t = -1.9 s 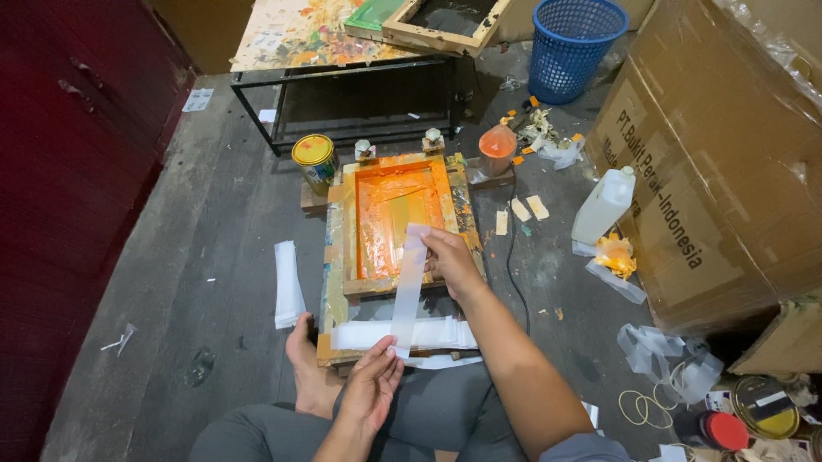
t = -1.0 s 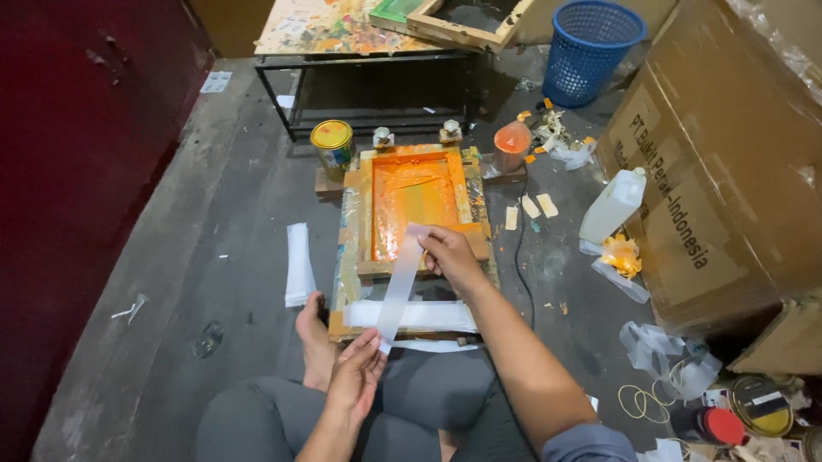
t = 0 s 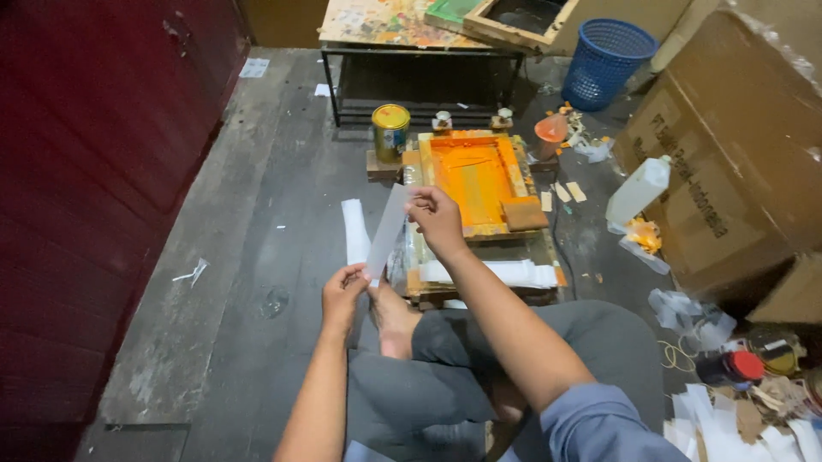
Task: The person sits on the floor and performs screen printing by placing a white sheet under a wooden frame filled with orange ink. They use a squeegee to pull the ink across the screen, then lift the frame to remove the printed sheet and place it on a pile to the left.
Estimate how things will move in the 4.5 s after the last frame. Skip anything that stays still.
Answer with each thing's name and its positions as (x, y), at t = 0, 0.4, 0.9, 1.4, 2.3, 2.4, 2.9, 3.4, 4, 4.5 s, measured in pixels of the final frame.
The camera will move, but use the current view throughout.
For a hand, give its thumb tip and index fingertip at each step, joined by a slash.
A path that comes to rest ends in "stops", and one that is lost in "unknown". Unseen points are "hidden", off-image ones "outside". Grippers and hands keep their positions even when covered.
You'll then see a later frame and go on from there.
translucent white strip: (387, 234) (364, 225) (364, 230) stops
translucent white strip: hidden hidden hidden hidden hidden hidden (487, 267) (487, 267) (487, 266) (493, 244)
left hand: (369, 277)/(361, 265) (364, 272)/(361, 264) (368, 269)/(363, 261) (368, 267)/(358, 258) (365, 257)/(355, 239) (370, 261)/(362, 241) (417, 281)/(409, 250) (452, 277)/(443, 251) (452, 276)/(454, 260) (461, 261)/(457, 243)
right hand: (406, 206)/(411, 191) (370, 193)/(369, 186) (370, 203)/(364, 198) (361, 222)/(365, 211) (508, 216)/(519, 187) (536, 217)/(551, 190) (553, 211)/(563, 186) (519, 265)/(510, 244) (518, 277)/(513, 260) (523, 253)/(515, 237)

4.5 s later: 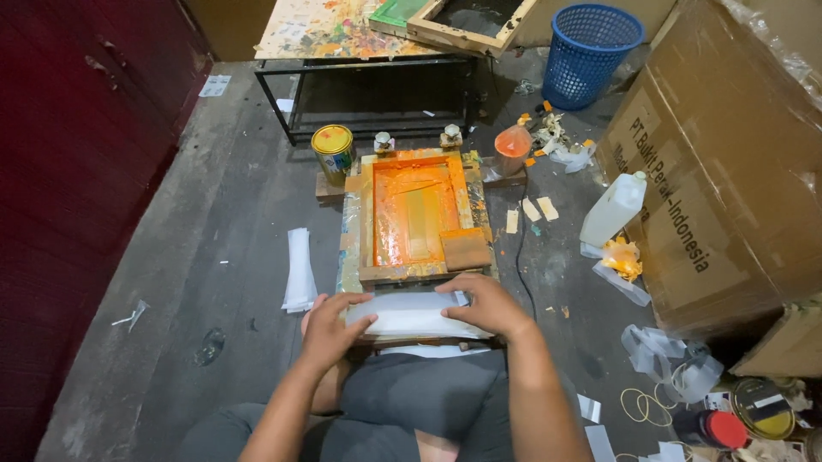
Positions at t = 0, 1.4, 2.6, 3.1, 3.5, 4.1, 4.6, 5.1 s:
translucent white strip: (408, 303) (427, 280) (415, 265) (390, 234) (405, 266) (407, 277) (381, 300) (378, 307)
left hand: (376, 321)/(372, 300) (420, 336)/(419, 330) (394, 322)/(389, 300) (381, 292)/(369, 271) (392, 325)/(384, 301) (392, 336)/(384, 314) (369, 338)/(369, 322) (340, 359)/(351, 347)
right hand: (443, 313)/(438, 292) (434, 268)/(434, 265) (427, 237)/(421, 232) (383, 287)/(395, 274) (404, 268)/(407, 242) (433, 237)/(435, 222) (449, 280)/(444, 230) (449, 254)/(453, 233)

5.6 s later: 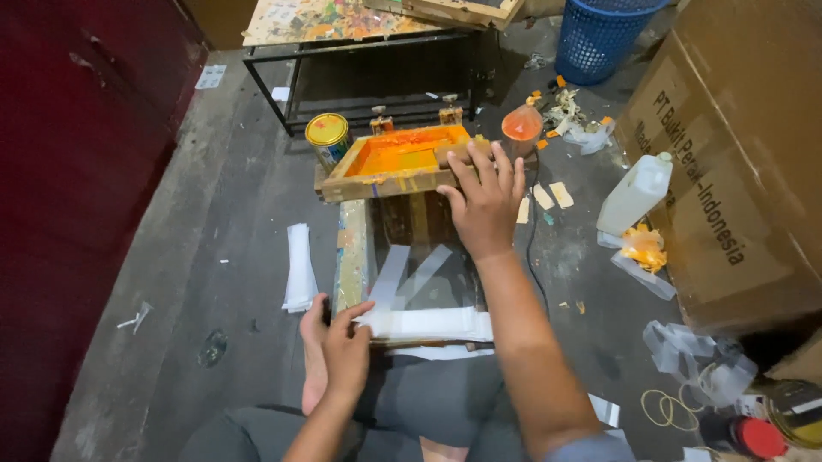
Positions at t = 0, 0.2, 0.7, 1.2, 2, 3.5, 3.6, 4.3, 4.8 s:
translucent white strip: (385, 285) (403, 260) (423, 235) (417, 233) (415, 254) hidden hidden hidden hidden
wooden screen frame with orange ink: (402, 162) (403, 158) (405, 160) (405, 160) (411, 184) (415, 204) stops
wooden squeegee: (460, 157) (460, 157) (460, 157) (460, 157) (460, 157) (419, 182) (417, 187) (412, 222) (414, 196)
left hand: (363, 331)/(372, 305) (391, 300)/(392, 278) (418, 278)/(411, 261) (414, 270)/(404, 253) (312, 246)/(314, 228) (375, 265)/(357, 239) stops
right hand: (445, 185)/(450, 157) (442, 186)/(450, 156) (438, 192)/(450, 161) (440, 192)/(451, 163) (446, 243)/(448, 192) (436, 191)/(416, 186) (435, 195)/(419, 191) (429, 239)/(417, 229) (425, 204)/(417, 197)

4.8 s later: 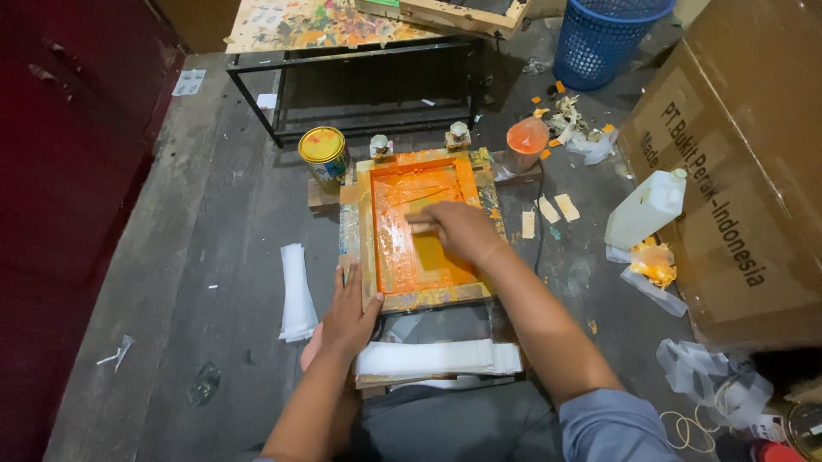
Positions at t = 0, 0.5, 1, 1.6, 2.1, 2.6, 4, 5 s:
wooden squeegee: (425, 222) (426, 233) (419, 237) (424, 236) (422, 256) (425, 226) (418, 243) (418, 226)
right hand: (434, 228)/(425, 219) (434, 239)/(423, 230) (433, 245)/(415, 231) (441, 244)/(423, 236) (444, 260)/(418, 257) (433, 231)/(421, 221) (437, 262)/(415, 241) (429, 238)/(412, 224)

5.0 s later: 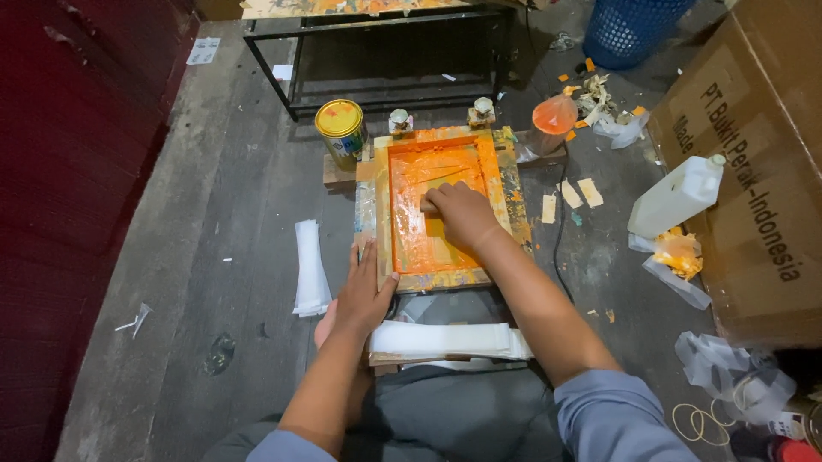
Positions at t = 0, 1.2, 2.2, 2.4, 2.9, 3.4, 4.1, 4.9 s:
wooden squeegee: (437, 205) (438, 208) (437, 202) (437, 212) (434, 248) (435, 208) (430, 255) (430, 238)
right hand: (447, 218)/(430, 204) (448, 221)/(429, 206) (448, 219)/(428, 201) (451, 227)/(430, 210) (455, 257)/(425, 246) (447, 226)/(430, 207) (451, 264)/(426, 253) (442, 246)/(419, 229)

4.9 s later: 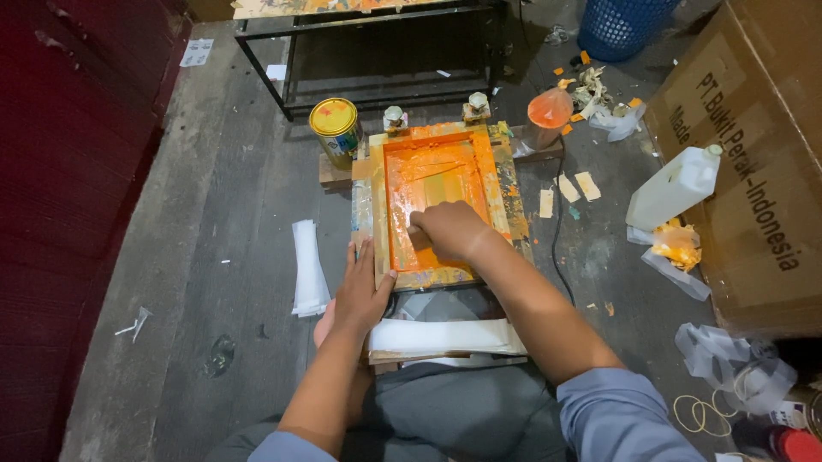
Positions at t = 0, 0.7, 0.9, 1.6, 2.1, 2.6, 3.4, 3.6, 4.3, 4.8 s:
wooden squeegee: (426, 235) (428, 210) (423, 219) (428, 258) (419, 188) (422, 223) (427, 240) (425, 179) (431, 235) (440, 227)
right hand: (439, 243)/(416, 227) (438, 219)/(421, 206) (435, 225)/(414, 215) (449, 260)/(433, 259) (431, 202)/(414, 183) (437, 229)/(419, 222) (444, 246)/(431, 241) (440, 195)/(418, 178) (446, 243)/(432, 238) (460, 235)/(433, 223)

